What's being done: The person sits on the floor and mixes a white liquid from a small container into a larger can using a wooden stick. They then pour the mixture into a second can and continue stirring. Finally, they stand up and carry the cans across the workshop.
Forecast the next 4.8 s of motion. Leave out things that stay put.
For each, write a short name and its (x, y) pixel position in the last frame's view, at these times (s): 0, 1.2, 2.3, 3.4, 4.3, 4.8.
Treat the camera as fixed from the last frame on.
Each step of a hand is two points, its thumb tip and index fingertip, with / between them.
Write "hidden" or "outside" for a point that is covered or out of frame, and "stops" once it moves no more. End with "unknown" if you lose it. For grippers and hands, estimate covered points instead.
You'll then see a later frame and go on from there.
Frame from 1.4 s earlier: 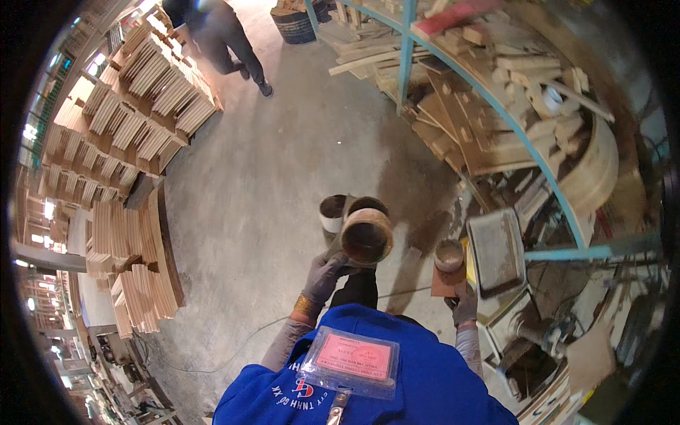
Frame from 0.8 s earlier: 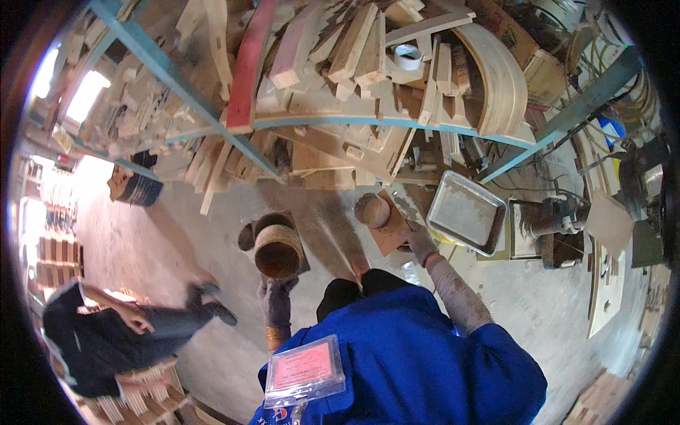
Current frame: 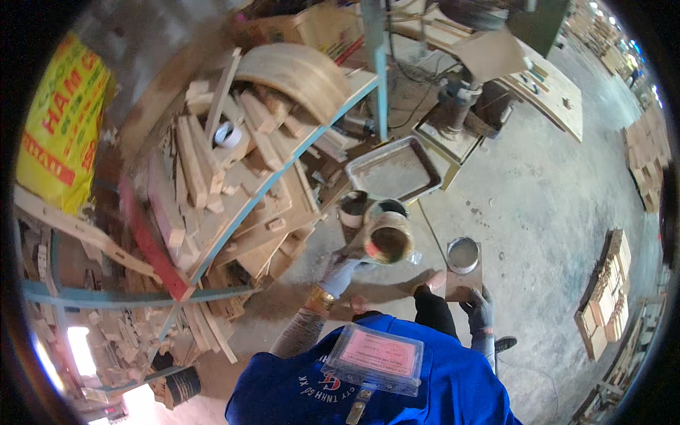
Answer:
white cup on brown plate: (462, 260) (604, 161) (548, 50) (435, 4) (380, 15) (370, 18)
white cup on green plate: (354, 209) (597, 97) (546, 41) (438, 11) (397, 21) (394, 27)
dark-stained cup on plate: (388, 207) (608, 102) (541, 35) (432, 7) (389, 18) (383, 25)
crusty tan cup on plate: (388, 240) (608, 115) (551, 46) (440, 8) (396, 15) (389, 21)
left hand: (359, 256)/(365, 251) (603, 127)/(602, 118) (557, 52)/(553, 50) (450, 12)/(448, 13) (406, 15)/(405, 17) (400, 18)/(398, 21)
right hand: (473, 286)/(471, 278) (610, 177)/(607, 175) (557, 54)/(553, 54) (443, 1)/(441, 5) (388, 8)/(389, 10) (377, 10)/(375, 13)

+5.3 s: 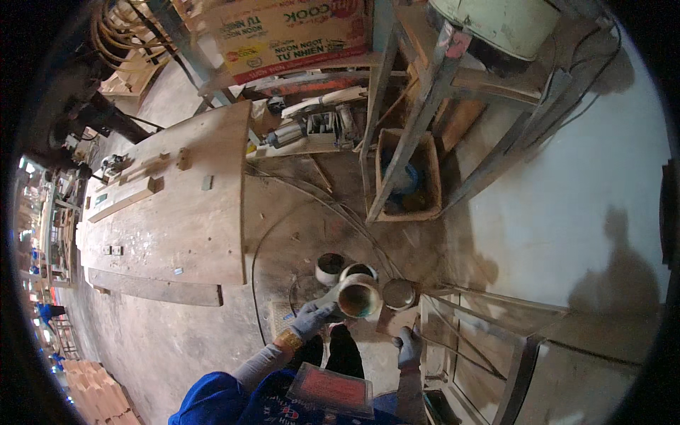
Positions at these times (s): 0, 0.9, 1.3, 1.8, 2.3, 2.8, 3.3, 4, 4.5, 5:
white cup on brown plate: (399, 300) (365, 414) outside outside outside outside hidden hidden hidden hidden
white cup on green plate: (330, 269) (394, 337) outside outside outside outside outside stops
dark-stained cup on plate: (359, 271) (399, 357) outside outside outside outside outside stops
crusty tan cup on plate: (358, 297) (374, 353) outside outside outside outside outside stops
left hand: (329, 305)/(339, 302) (346, 355)/(351, 355) outside outside outside outside outside stops
right hand: (404, 328)/(405, 327) outside/(350, 422) outside outside outside outside outside outside stops

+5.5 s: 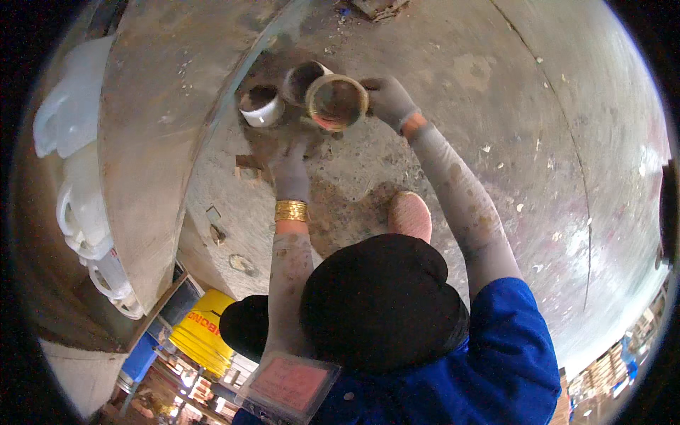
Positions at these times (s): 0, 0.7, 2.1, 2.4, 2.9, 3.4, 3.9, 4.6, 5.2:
white cup on green plate: (261, 106) (231, 147) (256, 112) (253, 121) (255, 119) (253, 120) (251, 111) (315, 10) hidden
dark-stained cup on plate: (306, 82) outside hidden hidden hidden hidden hidden hidden hidden
crusty tan cup on plate: (337, 102) (261, 149) (308, 8) hidden hidden hidden hidden hidden hidden
left hand: (307, 140)/(302, 135) (245, 187)/(251, 183) (286, 134)/(291, 131) (278, 151)/(283, 153) (281, 151)/(287, 150) (280, 154)/(286, 150) (288, 149)/(288, 145) (319, 74)/(315, 63) (314, 170)/(307, 157)
right hand: (354, 92)/(352, 91) (337, 6)/outside (321, 14)/(323, 12) outside outside outside (303, 1)/(309, 1) (337, 29)/(332, 33) outside

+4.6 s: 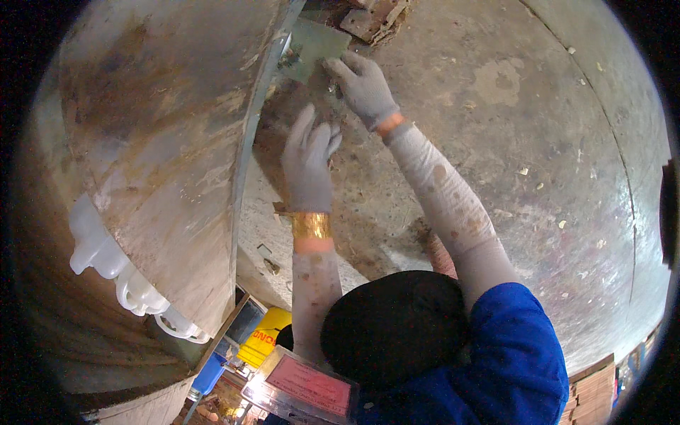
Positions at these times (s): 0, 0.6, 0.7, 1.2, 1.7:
left hand: (324, 128)/(317, 110) (346, 213)/(337, 199) (346, 206)/(342, 193) (350, 209)/(349, 199) (349, 199)/(347, 188)
right hand: (329, 64)/(327, 66) (285, 5)/(292, 4) outside outside (338, 44)/(332, 48)

